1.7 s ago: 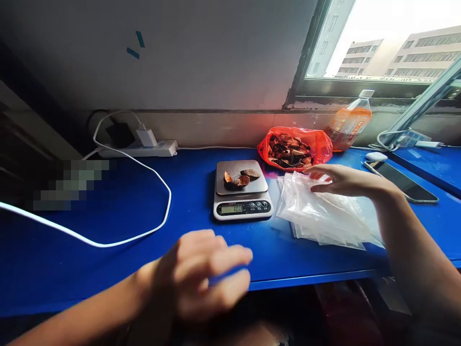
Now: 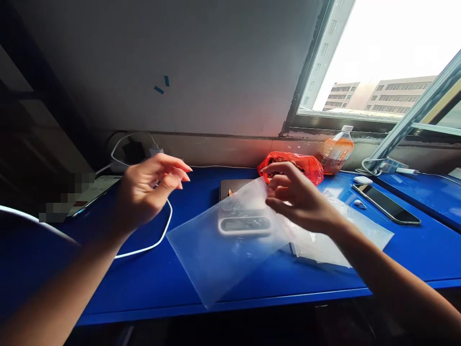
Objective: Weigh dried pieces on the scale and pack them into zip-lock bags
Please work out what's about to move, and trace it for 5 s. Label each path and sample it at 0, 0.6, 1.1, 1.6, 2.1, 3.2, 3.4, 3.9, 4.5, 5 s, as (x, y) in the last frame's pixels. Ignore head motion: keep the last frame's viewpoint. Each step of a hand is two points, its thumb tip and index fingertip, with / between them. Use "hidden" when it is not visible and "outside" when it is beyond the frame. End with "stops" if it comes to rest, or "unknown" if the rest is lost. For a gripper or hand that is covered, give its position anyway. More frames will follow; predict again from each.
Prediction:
clear zip-lock bag: (227, 240) (179, 218) (196, 208) (193, 216) (184, 214) (183, 208) (188, 210) (194, 203) stops
left hand: (179, 174)/(188, 173) (224, 221)/(216, 231) (225, 223)/(211, 223) (217, 223)/(221, 222) (214, 215)/(217, 217) (209, 219)/(217, 219) (213, 219)/(220, 196) (210, 224)/(224, 182) (209, 222)/(221, 181) (209, 222)/(223, 184)
right hand: (268, 203)/(264, 177) (220, 210)/(221, 194) (220, 211)/(236, 189) (221, 220)/(215, 209) (229, 210)/(221, 197) (211, 229)/(212, 192) (207, 238)/(214, 189) (230, 205)/(233, 179) (245, 204)/(241, 195) (249, 192)/(249, 188)

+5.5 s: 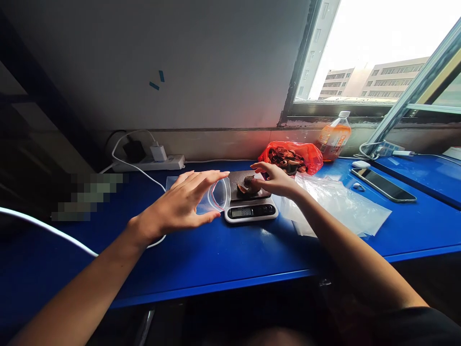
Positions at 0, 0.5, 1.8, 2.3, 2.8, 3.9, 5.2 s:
clear zip-lock bag: (200, 196) (200, 195) (195, 191) (209, 210) (214, 207) (222, 220) (184, 202)
brown dried peel pieces: (249, 186) (249, 186) (188, 215) (218, 233) (224, 228) (233, 235) (184, 212)
left hand: (216, 211)/(228, 176) (215, 212)/(228, 178) (213, 188)/(188, 137) (203, 170)/(202, 177) (200, 174)/(196, 175) (212, 179)/(206, 184) (176, 174)/(169, 169)
right hand: (253, 182)/(250, 171) (255, 188)/(244, 178) (222, 178)/(226, 187) (235, 174)/(239, 171) (241, 172)/(244, 164) (215, 181)/(200, 153) (290, 164)/(292, 166)

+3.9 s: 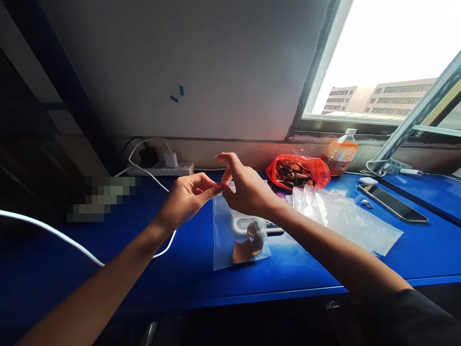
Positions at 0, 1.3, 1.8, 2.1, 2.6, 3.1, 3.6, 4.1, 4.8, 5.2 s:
clear zip-lock bag: (239, 229) (195, 208) (196, 203) stops
brown dried peel pieces: (248, 244) (193, 218) hidden hidden hidden hidden hidden hidden hidden hidden
pale curled dried peel: hidden hidden (287, 175) (263, 188) (253, 195) stops
left hand: (227, 188)/(220, 192) (188, 179)/(181, 174) (214, 203)/(209, 192) (214, 203)/(208, 192) (206, 201)/(205, 196) stops
right hand: (228, 190)/(216, 162) (298, 175)/(300, 177) (289, 169)/(287, 171) (266, 181)/(265, 182) (310, 166)/(303, 165) (283, 172)/(286, 173) (284, 177)/(281, 174) (294, 162)/(287, 159) (283, 169)/(281, 169) (287, 158)/(287, 161)

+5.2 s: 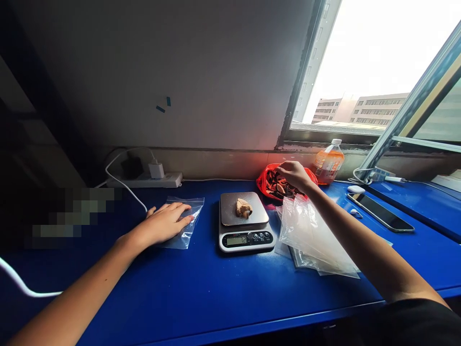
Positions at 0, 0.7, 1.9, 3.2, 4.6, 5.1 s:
left hand: (193, 214)/(191, 208) (194, 215)/(191, 208) (187, 216)/(186, 207) (185, 223)/(187, 211) (186, 223)/(188, 211) (189, 222)/(190, 210)
right hand: (278, 169)/(278, 172) (277, 181)/(274, 181) (290, 180)/(285, 180) (288, 174)/(288, 179) (285, 177)/(283, 179) (296, 176)/(291, 175)

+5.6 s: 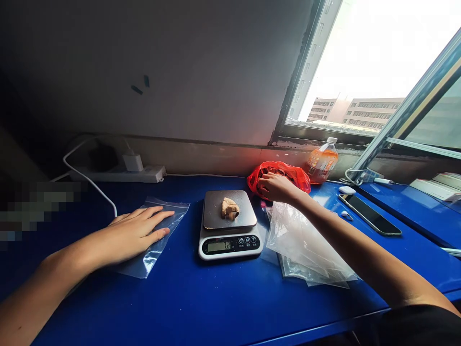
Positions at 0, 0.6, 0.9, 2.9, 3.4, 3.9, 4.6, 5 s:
small brown dried peel piece: hidden hidden hidden hidden hidden (278, 184) (244, 206) (244, 206)
left hand: (168, 225)/(172, 211) (169, 227)/(172, 211) (170, 230)/(174, 213) (171, 230)/(176, 214) (171, 230)/(177, 214) (172, 231)/(176, 214) (174, 234)/(178, 216) (176, 232)/(180, 215)
right hand: (263, 190)/(262, 193) (290, 176)/(289, 178) (278, 191)/(276, 191) (285, 196)/(285, 197) (280, 196)/(281, 199) (284, 184)/(282, 178) (277, 180)/(269, 177) (332, 179)/(324, 173)

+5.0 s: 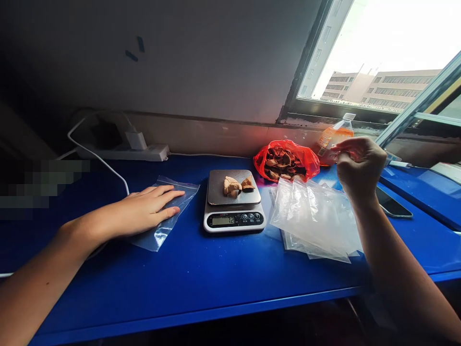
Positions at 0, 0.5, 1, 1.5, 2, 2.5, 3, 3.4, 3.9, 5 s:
small brown dried peel piece: (247, 184) (247, 184) (247, 184) (248, 183) (282, 164) hidden hidden hidden hidden hidden
right hand: (342, 158)/(334, 151) (334, 171)/(320, 167) (311, 188)/(306, 184) (251, 177)/(242, 169) (283, 165)/(281, 163) (286, 175)/(287, 181) (283, 167)/(281, 170) (289, 164)/(288, 166) (284, 171)/(283, 174) (284, 173)/(277, 171)

